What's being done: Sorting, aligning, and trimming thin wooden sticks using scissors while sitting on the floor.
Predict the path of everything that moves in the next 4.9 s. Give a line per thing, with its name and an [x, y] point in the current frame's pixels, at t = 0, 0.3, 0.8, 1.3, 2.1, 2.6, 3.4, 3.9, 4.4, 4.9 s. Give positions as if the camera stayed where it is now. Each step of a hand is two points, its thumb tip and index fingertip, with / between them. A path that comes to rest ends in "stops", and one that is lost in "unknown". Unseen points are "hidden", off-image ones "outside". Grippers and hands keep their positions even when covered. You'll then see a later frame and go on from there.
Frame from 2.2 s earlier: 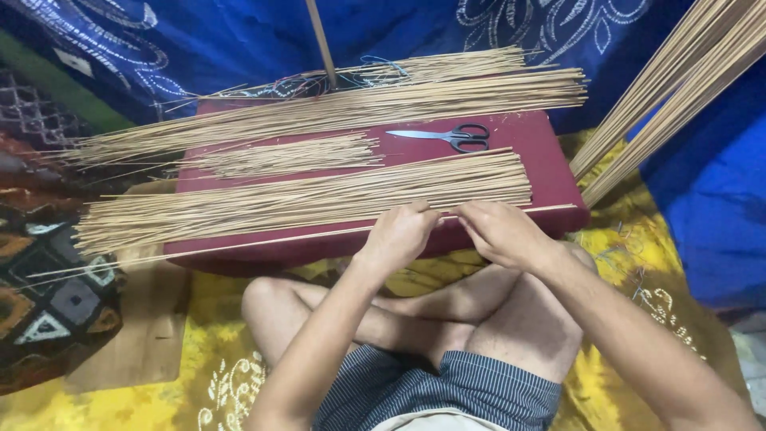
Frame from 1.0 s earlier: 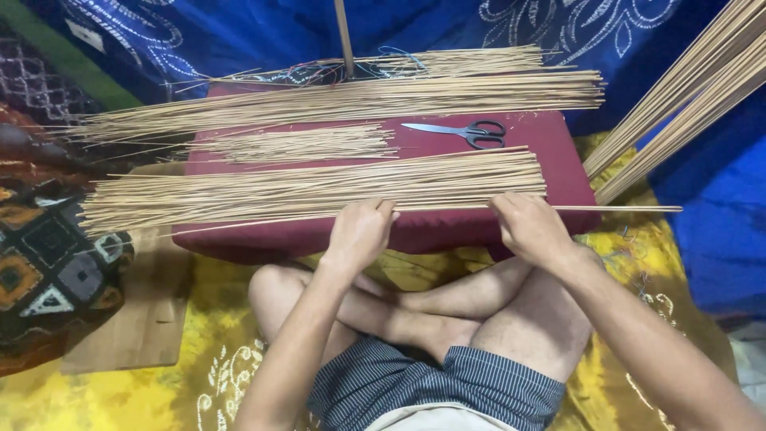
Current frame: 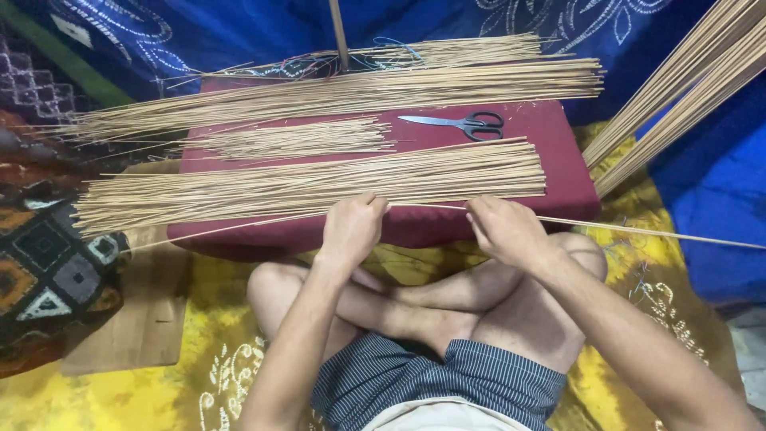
black-handled scissors: [462, 123] [462, 123] [462, 123] [462, 123] [462, 123] [468, 123] [485, 113] [443, 159] [423, 163] [419, 164]
pair of thin wooden sticks: [449, 207] [498, 226] [511, 239] [496, 239] [451, 208] [446, 208] [464, 217] [480, 229] stops
left hand: [382, 210]/[381, 209] [403, 217]/[402, 221] [393, 209]/[390, 214] [419, 215]/[419, 191] [383, 164]/[392, 152] [391, 175]/[402, 168] [400, 173]/[412, 167] [403, 174]/[414, 167] [402, 174]/[414, 172] [405, 175]/[420, 174]
right hand: [476, 219]/[477, 216] [449, 228]/[446, 224] [447, 229]/[446, 226] [444, 222]/[435, 219] [458, 209]/[444, 218] [493, 137]/[494, 129] [504, 133]/[514, 113] [469, 185]/[490, 170] [459, 169]/[465, 160] [454, 170]/[460, 150]

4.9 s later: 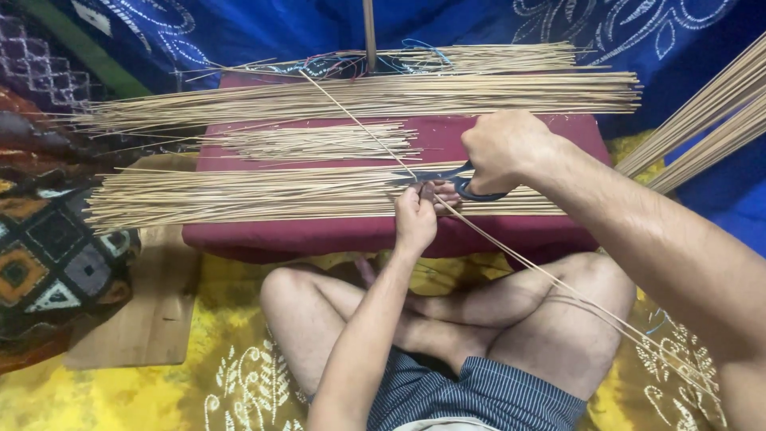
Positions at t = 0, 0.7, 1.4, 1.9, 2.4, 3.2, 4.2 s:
black-handled scissors: [448, 178] [445, 182] [473, 136] [494, 135] stops
pair of thin wooden sticks: [500, 245] [505, 249] [558, 292] [554, 290] [546, 277] [545, 236] [476, 215]
left hand: [428, 184]/[442, 184] [431, 188]/[442, 190] [426, 186]/[443, 183] [426, 187]/[442, 184] [413, 179]/[428, 172] [394, 218]/[394, 216] [426, 226]/[434, 217]
right hand: [483, 186]/[490, 165] [472, 202]/[489, 178] [493, 157]/[509, 138] [521, 145]/[521, 133] [464, 219]/[459, 213] [469, 221]/[464, 223] [467, 224]/[465, 222]

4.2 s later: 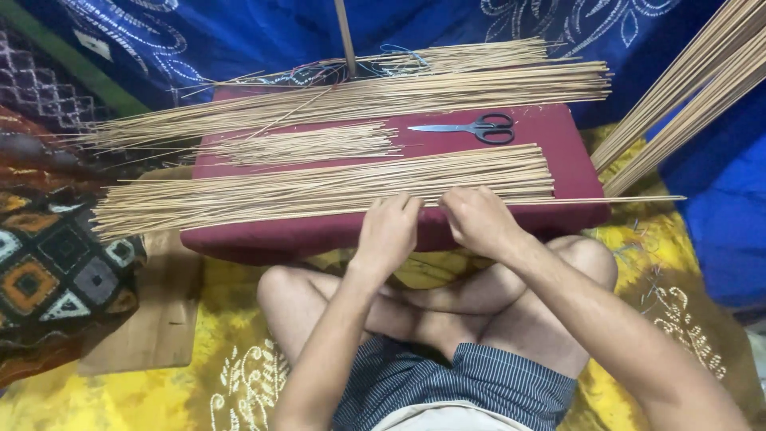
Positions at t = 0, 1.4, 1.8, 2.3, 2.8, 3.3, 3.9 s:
pair of thin wooden sticks: [461, 204] [321, 196] [330, 192] hidden hidden hidden hidden
left hand: [413, 216]/[419, 207] [420, 179]/[420, 180] [428, 180]/[424, 177] [422, 183]/[421, 163] [413, 189]/[409, 164] [310, 168]/[305, 157] [314, 167]/[313, 161]
right hand: [452, 212]/[450, 210] [548, 174]/[549, 162] [553, 174]/[554, 163] [536, 197]/[565, 161] [525, 208]/[562, 166] [415, 151]/[416, 139] [322, 100]/[323, 98]

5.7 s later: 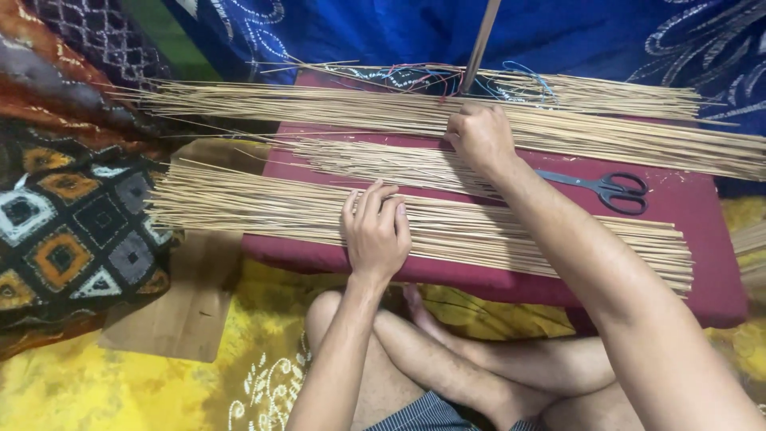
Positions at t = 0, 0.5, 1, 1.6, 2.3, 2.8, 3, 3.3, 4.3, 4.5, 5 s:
long thin wooden stick: hidden [427, 141] [447, 239] [476, 276] [419, 264] [373, 244] [371, 241] [369, 241] [372, 239] [377, 248] [361, 250]
left hand: [400, 204]/[402, 200] [399, 206]/[402, 204] [429, 243]/[422, 238] [451, 275]/[456, 271] [511, 287]/[513, 286] [472, 258]/[477, 258] [515, 266]/[514, 265] [553, 267]/[547, 266] [554, 273]/[551, 270] [564, 268]/[562, 271] [550, 290]/[556, 289]
right hand: [449, 139]/[454, 134] [468, 145]/[467, 145] [460, 235]/[463, 246] [561, 295]/[562, 293] [579, 300]/[576, 292] [687, 289]/[684, 280] [661, 287]/[660, 276] [656, 291]/[654, 284] [666, 294]/[674, 292] [686, 299]/[689, 297] [666, 313]/[678, 299]

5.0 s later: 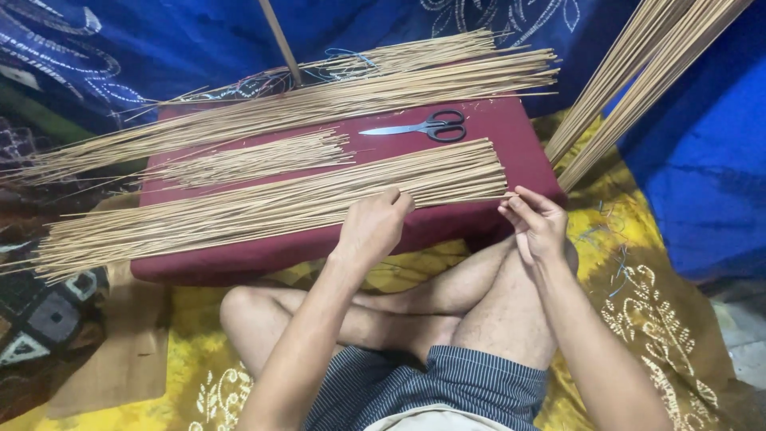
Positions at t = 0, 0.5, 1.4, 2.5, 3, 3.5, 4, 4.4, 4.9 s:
long thin wooden stick: [233, 232] [254, 260] [260, 268] [243, 245] [276, 239] [332, 225] [396, 225] [415, 223] [428, 237]
thin wooden stick: [281, 225] [283, 254] [287, 261] [298, 232] [354, 223] [412, 214] [483, 223] [508, 231] [517, 257]
left hand: [397, 210]/[402, 208] [407, 229]/[407, 234] [413, 230]/[416, 230] [360, 225]/[358, 225] [370, 222]/[372, 225] [336, 227]/[335, 227] [355, 236]/[352, 231] [351, 230]/[351, 231] [343, 227]/[343, 225]
right hand: [515, 202]/[521, 187] [511, 213]/[517, 200] [516, 211]/[520, 195] [450, 212]/[445, 212] [397, 228]/[398, 224] [437, 222]/[438, 214] [435, 229]/[434, 229] [402, 236]/[404, 230] [388, 234]/[383, 235]

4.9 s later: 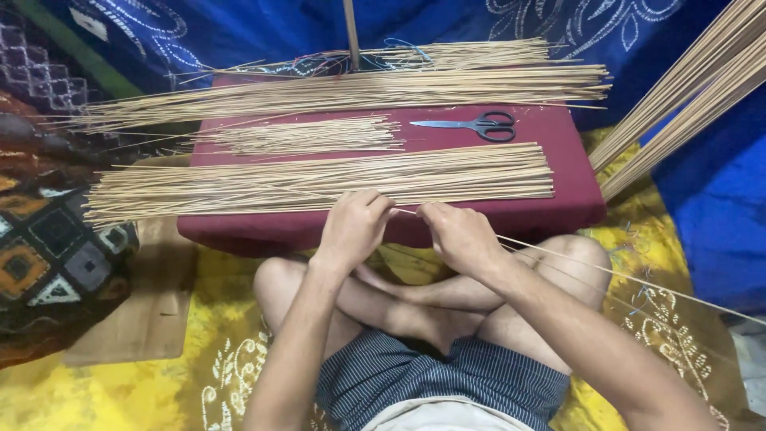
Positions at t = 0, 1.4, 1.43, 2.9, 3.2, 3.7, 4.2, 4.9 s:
long thin wooden stick: [473, 229] [492, 214] [492, 214] [479, 205] [476, 206] [472, 212] [426, 205] [364, 214]
thin wooden stick: [563, 257] [604, 215] [604, 216] [545, 200] [548, 194] [535, 207] [505, 206] [430, 210]
left hand: [390, 209]/[391, 207] [387, 217]/[391, 211] [387, 217]/[391, 211] [418, 220]/[433, 207] [421, 224]/[437, 209] [415, 222]/[429, 213] [361, 214]/[370, 209] [376, 222]/[376, 217]
right hand: [432, 222]/[426, 222] [413, 219]/[403, 218] [413, 219]/[403, 218] [449, 211]/[447, 216] [457, 217]/[453, 216] [455, 219]/[451, 218] [466, 211]/[463, 210] [471, 214]/[466, 211]

